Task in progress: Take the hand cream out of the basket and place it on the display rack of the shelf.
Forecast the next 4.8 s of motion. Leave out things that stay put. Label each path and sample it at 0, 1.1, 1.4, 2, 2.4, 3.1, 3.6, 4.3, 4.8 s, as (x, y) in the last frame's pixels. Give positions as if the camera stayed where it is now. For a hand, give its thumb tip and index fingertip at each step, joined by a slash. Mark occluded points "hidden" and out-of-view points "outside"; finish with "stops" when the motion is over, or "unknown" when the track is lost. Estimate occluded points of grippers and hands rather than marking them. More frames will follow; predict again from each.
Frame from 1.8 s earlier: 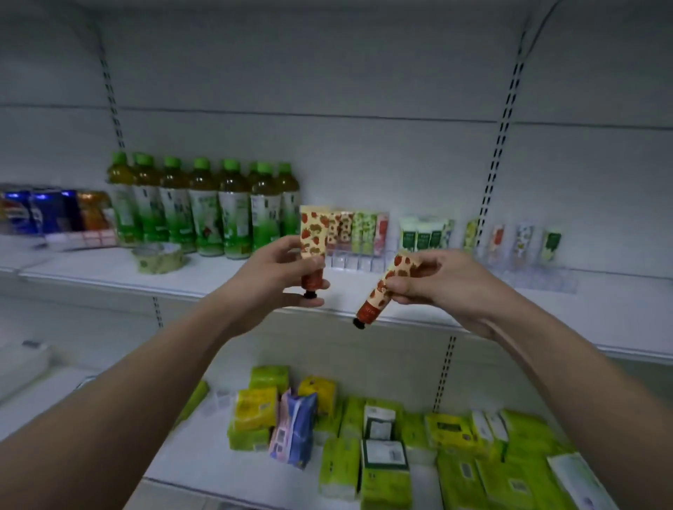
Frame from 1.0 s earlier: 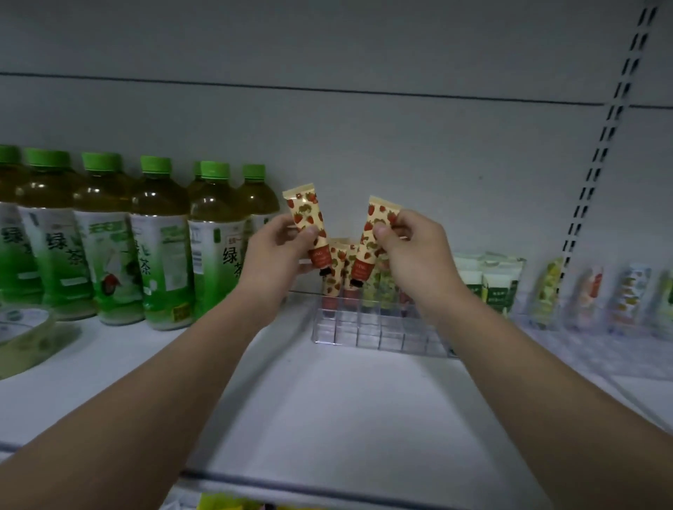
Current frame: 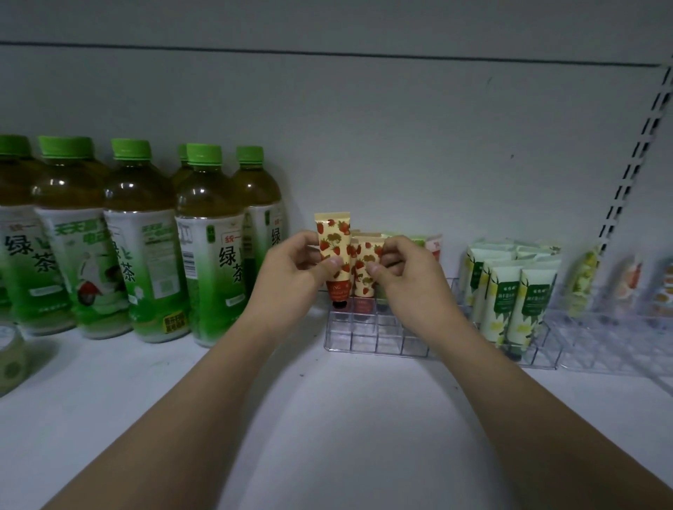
strawberry-print hand cream tube: (335, 257) (342, 285) stops
left hand: (341, 259)/(341, 248) (337, 283)/(318, 265) outside outside outside outside outside outside outside
right hand: (369, 258)/(374, 246) (390, 272)/(391, 286) (442, 504)/(462, 484) outside outside outside outside outside outside

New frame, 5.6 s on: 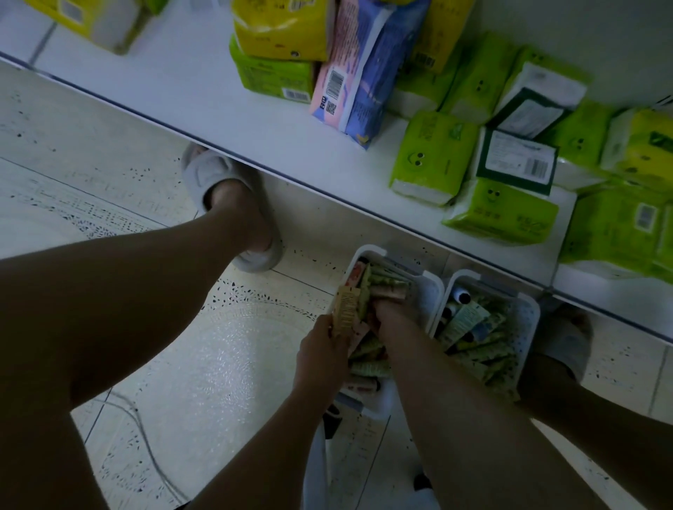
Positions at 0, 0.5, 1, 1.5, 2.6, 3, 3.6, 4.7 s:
strawberry-print hand cream tube: (345, 313) (402, 299) hidden hidden hidden hidden hidden hidden
left hand: (343, 324)/(344, 328) (394, 308)/(390, 299) unknown
right hand: (377, 291)/(370, 301) (482, 322)/(478, 313) unknown

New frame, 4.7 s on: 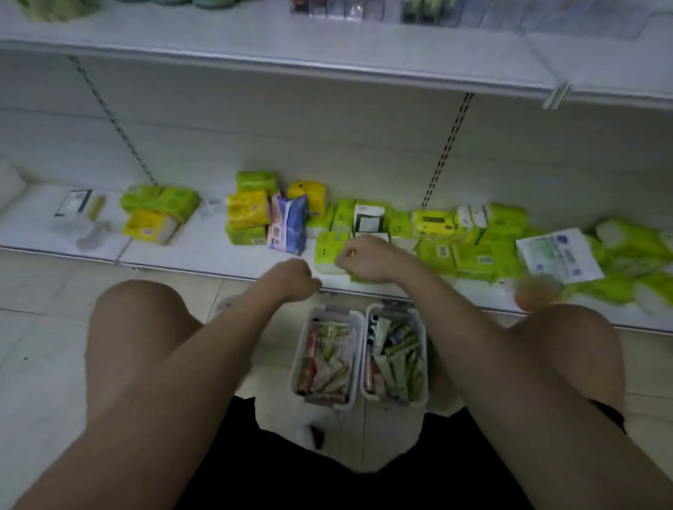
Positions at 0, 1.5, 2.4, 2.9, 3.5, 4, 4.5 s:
pink hand cream tube: hidden (312, 325) (329, 93) (348, 4) outside outside outside
pink hand cream tube: hidden (334, 302) (379, 147) (412, 68) outside outside outside
left hand: (322, 281)/(308, 283) (313, 328)/(305, 338) (336, 109)/(344, 103) (347, 20)/(366, 17) outside outside outside
right hand: (338, 261)/(354, 274) (343, 298)/(347, 299) (383, 96)/(370, 121) outside/(382, 7) outside outside outside

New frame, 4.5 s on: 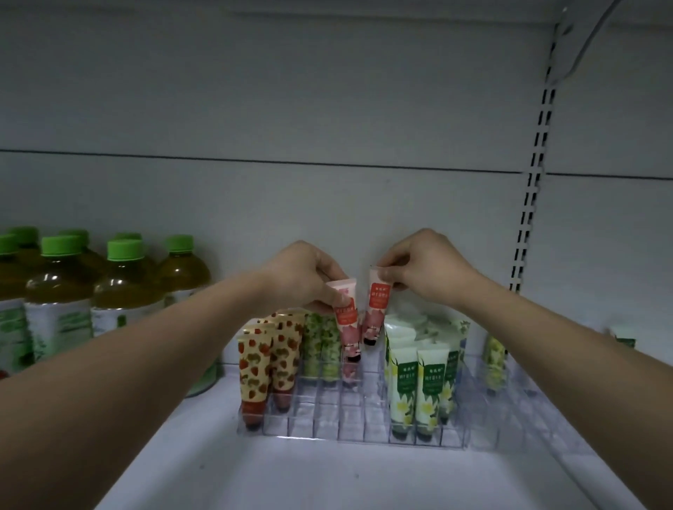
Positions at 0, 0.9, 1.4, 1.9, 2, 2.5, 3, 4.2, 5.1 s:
pink hand cream tube: (347, 319) (348, 343) (352, 357) (352, 351) stops
pink hand cream tube: (376, 305) (372, 348) stops
left hand: (345, 304)/(346, 292) (351, 326)/(349, 313) (357, 338)/(358, 324) (362, 359)/(357, 338) (353, 436)/(350, 403) unknown
right hand: (380, 273)/(377, 272) (370, 309)/(369, 311) (399, 273)/(385, 276) (429, 290)/(404, 294) (419, 349)/(391, 361) unknown

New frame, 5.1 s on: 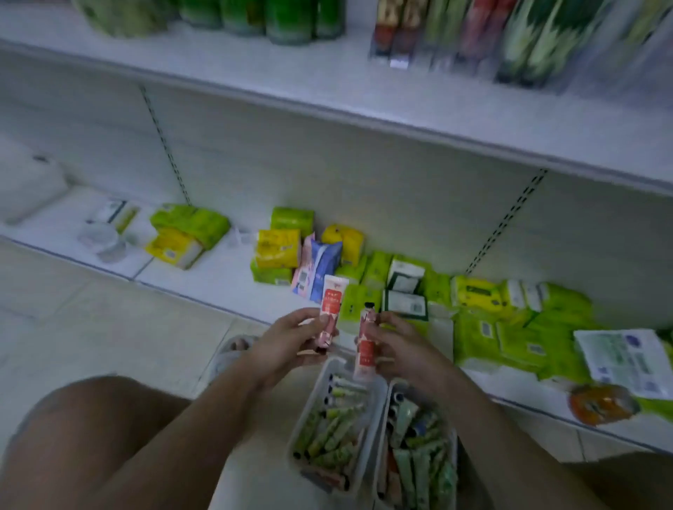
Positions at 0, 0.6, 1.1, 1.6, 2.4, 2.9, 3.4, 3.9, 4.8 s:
pink hand cream tube: (330, 312) (391, 55) outside outside outside outside stops
pink hand cream tube: (366, 342) (481, 155) outside outside outside stops
left hand: (329, 318)/(333, 322) (417, 49)/(423, 34) outside outside outside outside outside outside/(495, 26) (324, 422)/(319, 422)
right hand: (363, 327)/(362, 326) (494, 170)/(471, 127) outside outside outside outside outside outside/(533, 6) (368, 424)/(368, 436)

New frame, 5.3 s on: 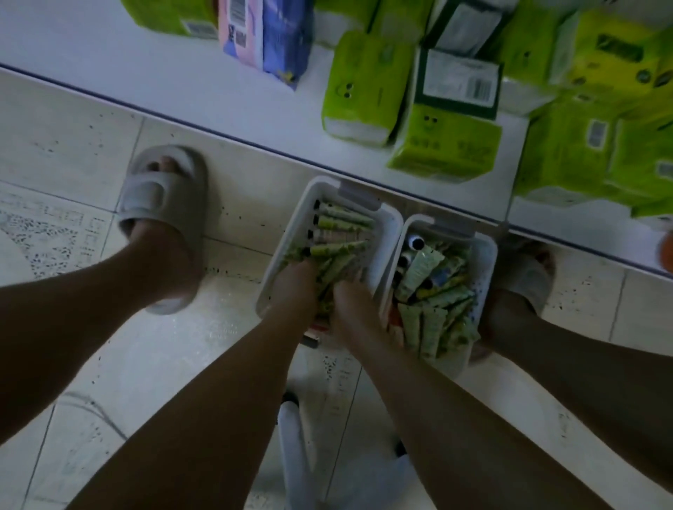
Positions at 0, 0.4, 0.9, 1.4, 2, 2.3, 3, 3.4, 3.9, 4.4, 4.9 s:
left hand: (319, 268)/(318, 279) (321, 256)/(325, 263) unknown
right hand: (335, 291)/(336, 286) (370, 246)/(367, 248) unknown

